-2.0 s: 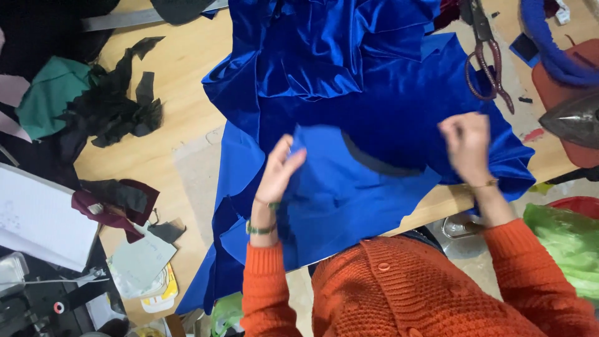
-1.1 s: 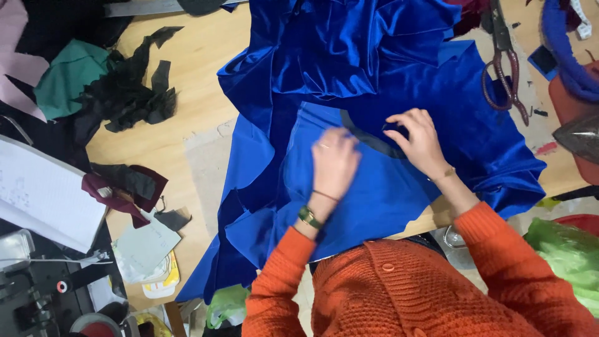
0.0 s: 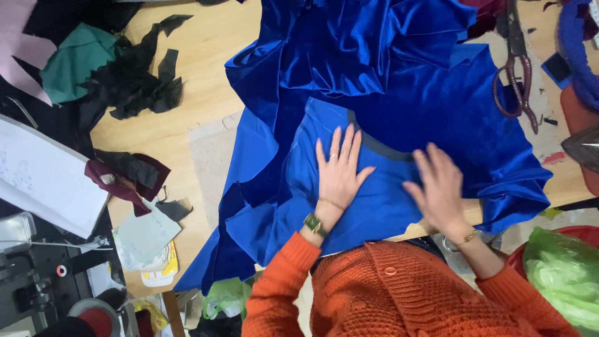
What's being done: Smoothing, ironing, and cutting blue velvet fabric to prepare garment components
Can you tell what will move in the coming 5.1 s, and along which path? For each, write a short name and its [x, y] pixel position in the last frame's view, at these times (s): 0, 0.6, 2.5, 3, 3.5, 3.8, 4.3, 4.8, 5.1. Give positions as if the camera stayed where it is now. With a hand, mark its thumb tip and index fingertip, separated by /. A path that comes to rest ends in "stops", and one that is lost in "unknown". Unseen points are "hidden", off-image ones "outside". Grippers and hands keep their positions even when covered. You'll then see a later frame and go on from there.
steam iron with red handle: [584, 150] [584, 150] [584, 150] [543, 158] [503, 166] [424, 143] [411, 135] [422, 144] [417, 140]
left hand: [375, 166]/[360, 131] [378, 148]/[355, 113] [383, 144]/[360, 113] [386, 172]/[360, 143] [339, 190]/[312, 168] [330, 191]/[303, 170] [317, 192]/[297, 175] [307, 204]/[297, 175] [310, 204]/[298, 175]
right hand: [405, 181]/[416, 151] [411, 198]/[419, 165] outside unknown

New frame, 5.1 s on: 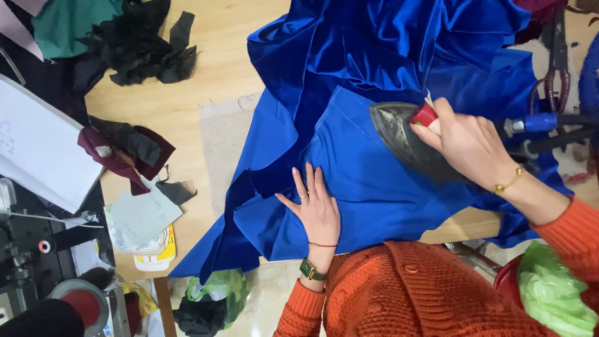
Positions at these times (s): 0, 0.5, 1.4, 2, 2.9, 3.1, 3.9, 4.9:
steam iron with red handle: [431, 140] [430, 141] [422, 131] [454, 158] [416, 131] [432, 141] [463, 155] [594, 203]
left hand: [326, 198]/[317, 166] [324, 198]/[316, 167] [330, 200]/[327, 170] [355, 203]/[355, 177] [370, 198]/[356, 183] [371, 200]/[357, 184] [376, 213]/[363, 195] [415, 218]/[415, 188]
right hand: [416, 130]/[442, 119] [420, 133]/[442, 115] [404, 129]/[427, 107] [440, 168]/[465, 147] [395, 132]/[416, 106] [413, 151]/[433, 122] [448, 164]/[463, 129] outside

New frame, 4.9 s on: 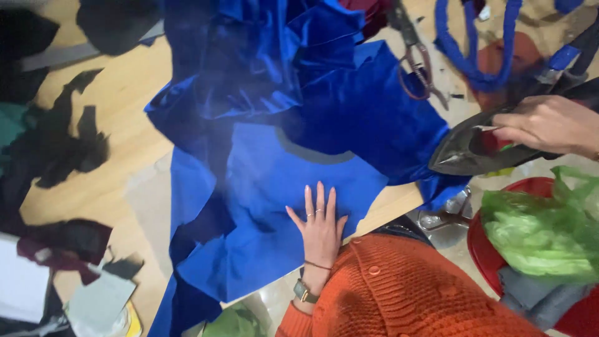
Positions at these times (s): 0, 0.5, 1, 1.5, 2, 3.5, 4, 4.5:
blue bodice piece with black neckline: [281, 201] [281, 201] [281, 201] [281, 201] [277, 206] [132, 136] [175, 173] [152, 192]
steam iron with red handle: [496, 145] [538, 113] [514, 109] stops
left hand: [348, 214]/[334, 188] [365, 227]/[349, 190] [292, 227]/[280, 213] [243, 229]/[241, 231] [232, 229]/[234, 231] [21, 166]/[25, 174] [80, 205]/[73, 209] [177, 161]/[144, 147]
right hand: [500, 135]/[497, 122] [557, 81]/[549, 75] [458, 130]/[458, 91] [353, 239]/[344, 231] [347, 228]/[345, 224] [189, 175]/[194, 176] [230, 239]/[231, 235] [361, 185]/[360, 173]

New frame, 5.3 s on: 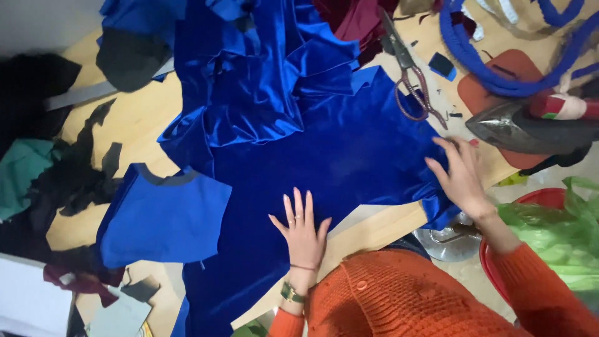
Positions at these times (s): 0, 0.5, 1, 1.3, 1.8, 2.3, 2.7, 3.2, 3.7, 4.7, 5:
large blue velvet fabric: [295, 154] [295, 154] [295, 154] [302, 156] [299, 155] [308, 151] [301, 164] [313, 158] [320, 154] [317, 147] [311, 144]
large scissors with maroon handles: [409, 70] [409, 66] [419, 53] stops
left hand: [327, 217]/[306, 192] [334, 234]/[314, 209] [263, 288]/[257, 273] outside/[203, 322] outside outside outside [386, 254]/[391, 241] [255, 184]/[255, 169] [273, 166]/[270, 161] [291, 167]/[293, 154]
right hand: [429, 160]/[434, 139] [421, 97]/[425, 87] [422, 100]/[426, 85] [440, 158]/[444, 139] [453, 173]/[461, 150] [464, 157]/[475, 159] [476, 154]/[483, 144] [412, 179]/[412, 162] [362, 213]/[362, 196] [425, 133]/[420, 129] [415, 94]/[417, 90]

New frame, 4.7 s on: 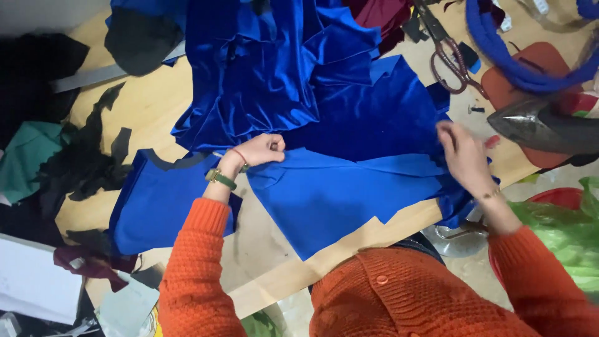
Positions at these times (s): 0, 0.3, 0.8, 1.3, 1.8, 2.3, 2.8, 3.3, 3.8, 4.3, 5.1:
large blue velvet fabric: [328, 140] [322, 138] [323, 136] [330, 122] [325, 114] [327, 115] [324, 121] [324, 113] [317, 109] stops
small blue velvet scrap: [439, 96] [437, 93] [469, 66] stops
left hand: [282, 159]/[280, 154] [301, 161]/[302, 147] [305, 163]/[303, 158] [290, 100]/[290, 97] [348, 198]/[351, 179] [316, 188]/[316, 190] [327, 196]/[327, 192] [349, 139]/[335, 125] [335, 143]/[314, 122] [395, 195]/[375, 165] [437, 152]/[436, 116]
right hand: [442, 131]/[436, 126] [432, 89]/[434, 84] [423, 113]/[421, 100] [415, 143]/[420, 131] [407, 156]/[404, 143] [395, 187]/[398, 185] [417, 143]/[408, 127] [416, 87]/[410, 80] [411, 171]/[410, 155] [394, 123]/[398, 99] outside

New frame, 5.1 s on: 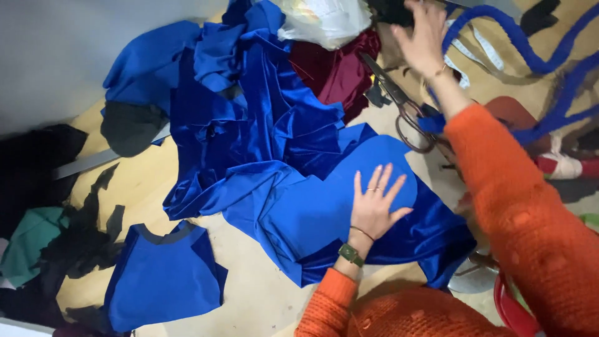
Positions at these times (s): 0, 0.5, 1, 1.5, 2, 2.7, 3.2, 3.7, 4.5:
black interfacing strip: hidden hidden [371, 19] [359, 181] [345, 194] [331, 214] [349, 186] [355, 183] [221, 334]
left hand: [412, 210]/[405, 176] [417, 207]/[416, 176] [399, 202]/[400, 182] [353, 186]/[347, 179] [334, 190]/[339, 188] [328, 202]/[331, 201] [320, 200]/[321, 203] [327, 204]/[318, 202] outside

